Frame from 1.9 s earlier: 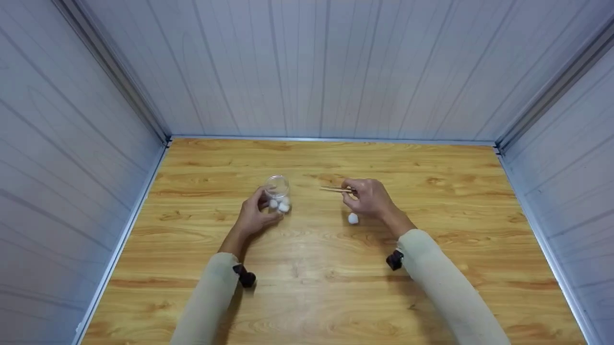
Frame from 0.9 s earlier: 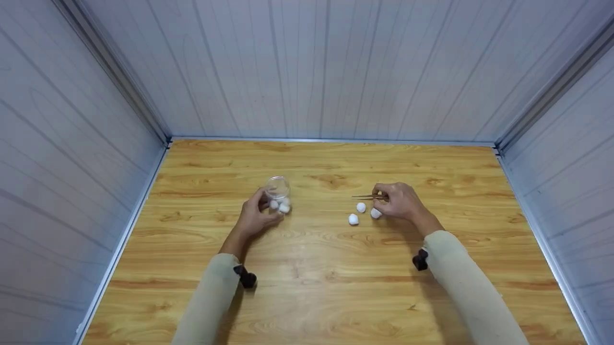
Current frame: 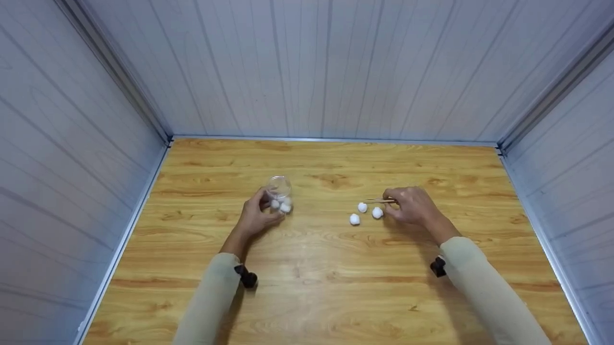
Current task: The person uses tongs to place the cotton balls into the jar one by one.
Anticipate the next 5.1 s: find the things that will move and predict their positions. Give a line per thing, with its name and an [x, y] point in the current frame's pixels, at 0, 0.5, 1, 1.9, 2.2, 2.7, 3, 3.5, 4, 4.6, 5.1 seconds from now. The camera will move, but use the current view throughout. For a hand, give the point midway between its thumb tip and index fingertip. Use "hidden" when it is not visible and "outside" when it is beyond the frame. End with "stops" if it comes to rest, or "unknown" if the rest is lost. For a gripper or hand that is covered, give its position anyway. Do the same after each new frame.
metal tweezers: [382, 201] [379, 205] [379, 207] [379, 207] [379, 207] [382, 202] [380, 200] [378, 205] [378, 206] [379, 194] [371, 190]
white cotton ball: [363, 207] [363, 207] [363, 207] [363, 207] [363, 207] [363, 207] [363, 207] [363, 207] [363, 207] [361, 195] [353, 191]
right hand: [382, 201] [379, 206] [378, 208] [377, 208] [378, 206] [380, 201] [380, 202] [377, 207] [378, 207] [381, 195] [372, 191]

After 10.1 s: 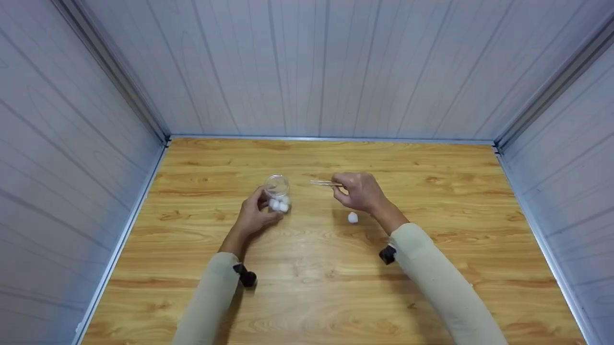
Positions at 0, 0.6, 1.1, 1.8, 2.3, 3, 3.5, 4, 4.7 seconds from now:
metal tweezers: [327, 183] [349, 190] [369, 195] [381, 196] [386, 204] [393, 209] stops
right hand: [330, 184] [352, 190] [370, 196] [383, 196] [386, 203] [396, 208] [395, 211] stops

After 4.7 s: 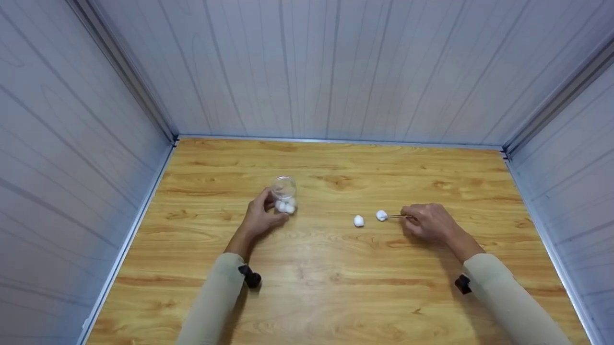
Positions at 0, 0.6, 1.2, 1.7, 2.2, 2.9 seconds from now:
metal tweezers: [399, 217] [401, 214] [401, 202] [393, 198] [383, 194] [367, 187]
white cotton ball: [382, 216] [382, 213] [383, 200] [374, 196] [365, 191] [348, 185]
right hand: [400, 217] [402, 214] [403, 203] [395, 198] [385, 194] [369, 189]

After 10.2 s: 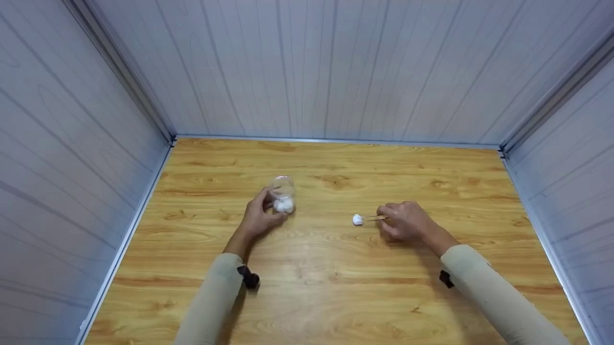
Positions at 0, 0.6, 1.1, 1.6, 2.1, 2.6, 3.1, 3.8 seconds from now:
metal tweezers: [376, 218] [375, 218] [375, 218] [376, 208] [373, 201] [363, 192] [348, 187] [331, 179]
white cotton ball: [358, 219] [358, 219] [358, 220] [358, 208] [354, 200] [344, 189] [329, 184] [312, 178]
right hand: [376, 217] [377, 218] [380, 218] [379, 208] [376, 201] [366, 193] [350, 188] [334, 181]

